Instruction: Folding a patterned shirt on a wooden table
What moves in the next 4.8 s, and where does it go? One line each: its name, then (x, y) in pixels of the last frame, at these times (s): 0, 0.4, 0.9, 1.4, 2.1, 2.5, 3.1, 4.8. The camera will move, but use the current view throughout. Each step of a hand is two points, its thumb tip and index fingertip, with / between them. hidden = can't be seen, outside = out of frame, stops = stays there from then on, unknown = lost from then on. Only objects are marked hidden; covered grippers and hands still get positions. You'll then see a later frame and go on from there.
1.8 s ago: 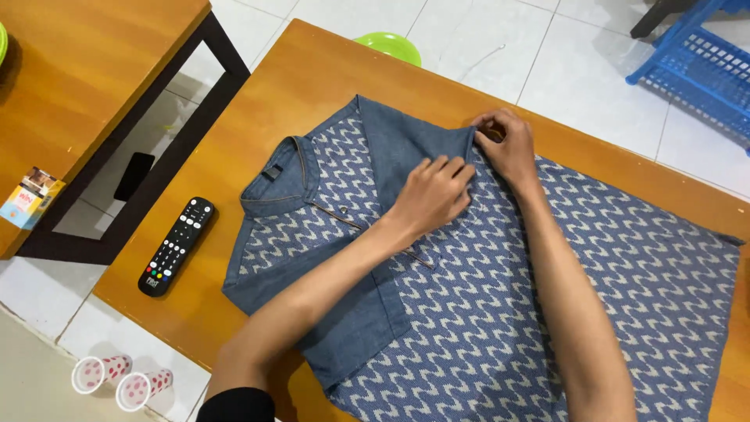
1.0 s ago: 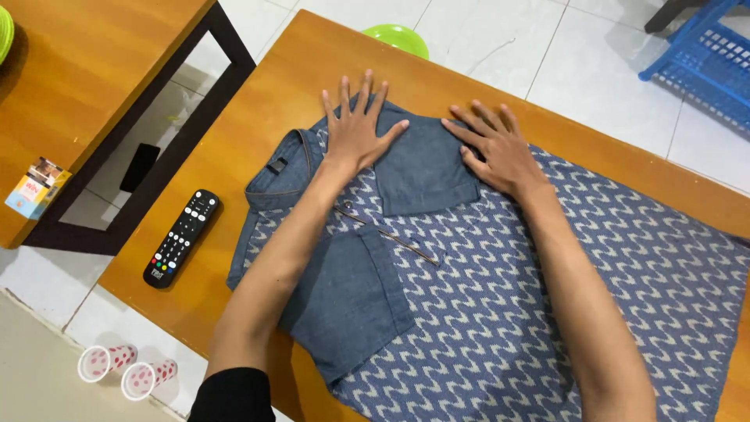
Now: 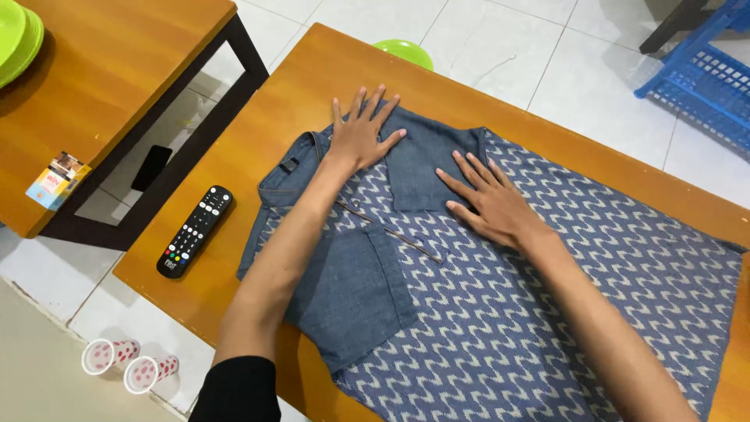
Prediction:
blue patterned shirt: (486, 275) (489, 272) (486, 276) (487, 279) (497, 314) (497, 314) (499, 317) (494, 298)
left hand: (404, 131)/(398, 98) (409, 136)/(396, 98) (424, 188)/(424, 138) (425, 235)/(439, 186) (311, 366)/(332, 329) (373, 383)/(376, 298) (400, 328)/(399, 311) (302, 356)/(305, 351)
right hand: (446, 205)/(438, 178) (449, 199)/(445, 180) (441, 205)/(440, 184) (455, 247)/(451, 205) outside outside outside outside

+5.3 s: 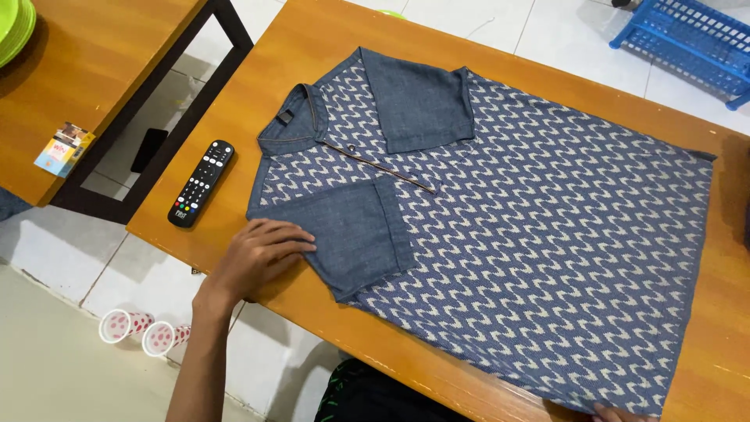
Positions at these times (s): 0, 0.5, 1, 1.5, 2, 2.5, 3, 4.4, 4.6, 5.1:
blue patterned shirt: (486, 225) (485, 221) (501, 180) (500, 161) (499, 157) (500, 146) (501, 146) (505, 151) (500, 148) (501, 145)
left hand: (304, 255)/(309, 254) (292, 233)/(299, 232) (321, 149)/(332, 149) (395, 89)/(402, 82) (423, 115)/(419, 101) (439, 76)/(437, 74) (452, 72)/(435, 65) (327, 63)/(323, 54) (328, 66)/(313, 60) (310, 81)/(300, 69)

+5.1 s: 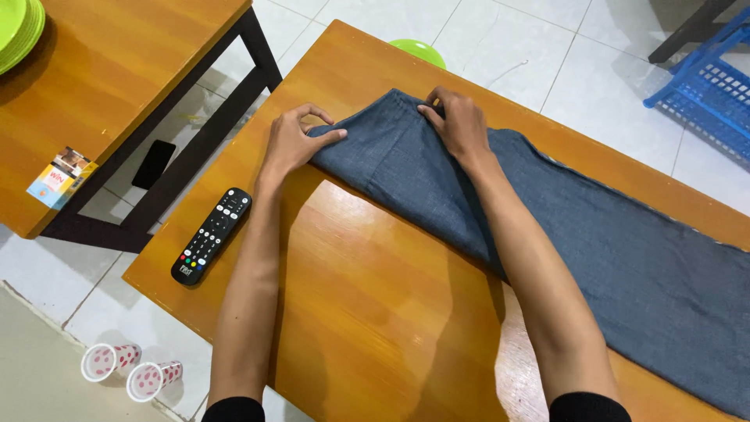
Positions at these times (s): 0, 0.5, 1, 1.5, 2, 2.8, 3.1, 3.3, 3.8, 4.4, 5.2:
blue patterned shirt: (545, 232) (535, 232) (532, 219) (535, 222) (529, 216) (530, 220) (543, 227) (543, 227) (540, 223) (558, 256) (556, 354)
left hand: (343, 139)/(333, 124) (341, 136)/(329, 123) (394, 153)/(389, 117) (399, 174)/(398, 135) (400, 173)/(399, 136) (538, 220)/(541, 172) (570, 239)/(572, 191) (664, 398)/(708, 330) (704, 389)/(728, 382) outside outside
right hand: (421, 108)/(429, 102) (464, 138)/(476, 129) (405, 153)/(407, 123) (430, 163)/(434, 126) (570, 191)/(585, 158) (708, 270)/(729, 239) (712, 318)/(733, 290) outside outside outside outside

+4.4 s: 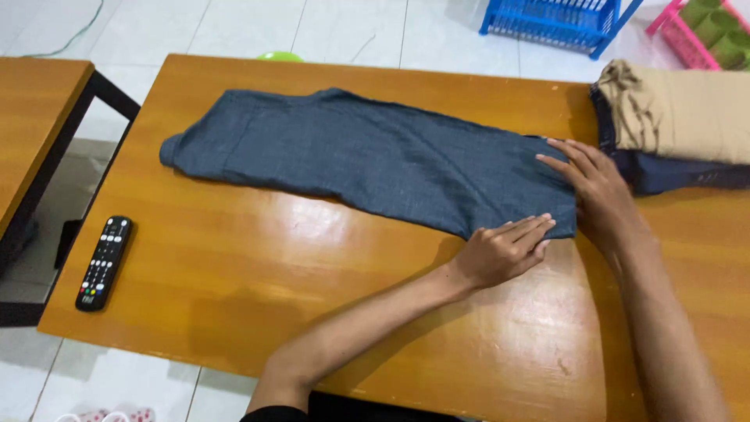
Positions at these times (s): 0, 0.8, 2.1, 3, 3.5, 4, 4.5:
blue patterned shirt: (381, 161) (392, 232) (363, 219) (360, 220) (350, 191) (341, 191) (339, 192)
left hand: (543, 240)/(553, 222) (512, 403)/(530, 381) (435, 395)/(464, 354) (462, 374)/(469, 361) (350, 263)/(331, 238) (354, 280)/(310, 238) (373, 317)/(333, 261)
right hand: (573, 192)/(540, 157) (580, 304)/(551, 286) (555, 297)/(524, 280) (545, 237)/(546, 234) (436, 167)/(440, 145) (408, 177)/(401, 147) (406, 176)/(403, 148)

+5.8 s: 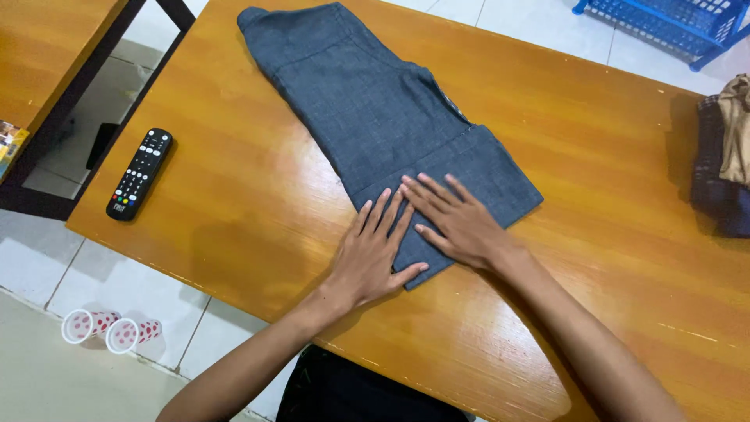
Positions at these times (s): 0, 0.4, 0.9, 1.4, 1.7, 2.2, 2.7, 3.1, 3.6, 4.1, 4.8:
blue patterned shirt: (389, 141) (389, 143) (392, 143) (393, 140) (393, 142) (394, 141) (394, 145) (391, 142) (384, 145) (388, 142) (417, 186)
left hand: (427, 269)/(414, 205) (430, 267)/(415, 202) (490, 151)/(479, 121) (475, 137)/(468, 112) (491, 151)/(485, 121) (523, 250)/(522, 182) (437, 309)/(451, 254) (451, 237)/(453, 180) (414, 305)/(397, 210) (423, 280)/(426, 268) (435, 349)/(430, 338)
right hand: (415, 229)/(400, 189) (474, 193)/(469, 151) (524, 167)/(511, 149) (529, 163)/(509, 144) (516, 173)/(509, 147) (525, 169)/(522, 135) (522, 170)/(510, 144) (445, 204)/(441, 162) (515, 206)/(488, 166) (523, 208)/(505, 193) (577, 239)/(571, 234)

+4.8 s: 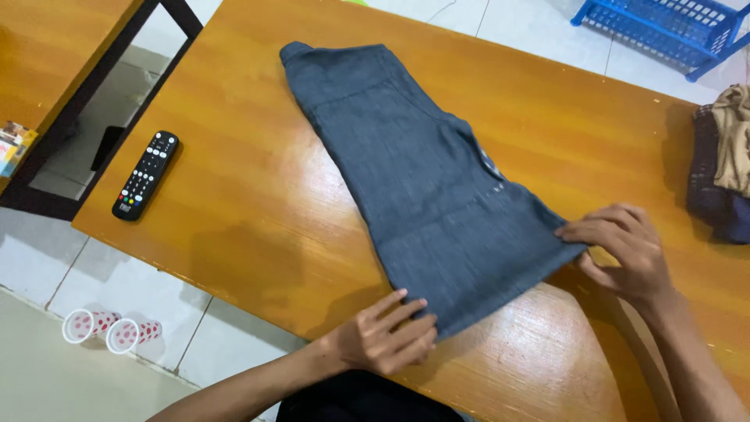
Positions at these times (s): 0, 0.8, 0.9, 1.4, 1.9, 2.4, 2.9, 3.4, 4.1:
blue patterned shirt: (416, 188) (420, 190) (418, 184) (402, 147) (398, 143) (394, 143) (394, 148) stops
left hand: (431, 347)/(427, 337) (409, 312)/(423, 302) (401, 291)/(412, 276) (351, 189)/(361, 191) (360, 189)/(336, 159) (402, 188)/(395, 145) (406, 196)/(397, 151) (391, 196)/(379, 149) (391, 253)/(403, 215)
right hand: (572, 242)/(566, 236) (575, 244)/(572, 230) (566, 217)/(575, 202) (501, 113)/(505, 101) (453, 112)/(462, 99) (396, 163)/(389, 125) (439, 139)/(442, 103) (440, 140)/(440, 106) (488, 209)/(471, 175)

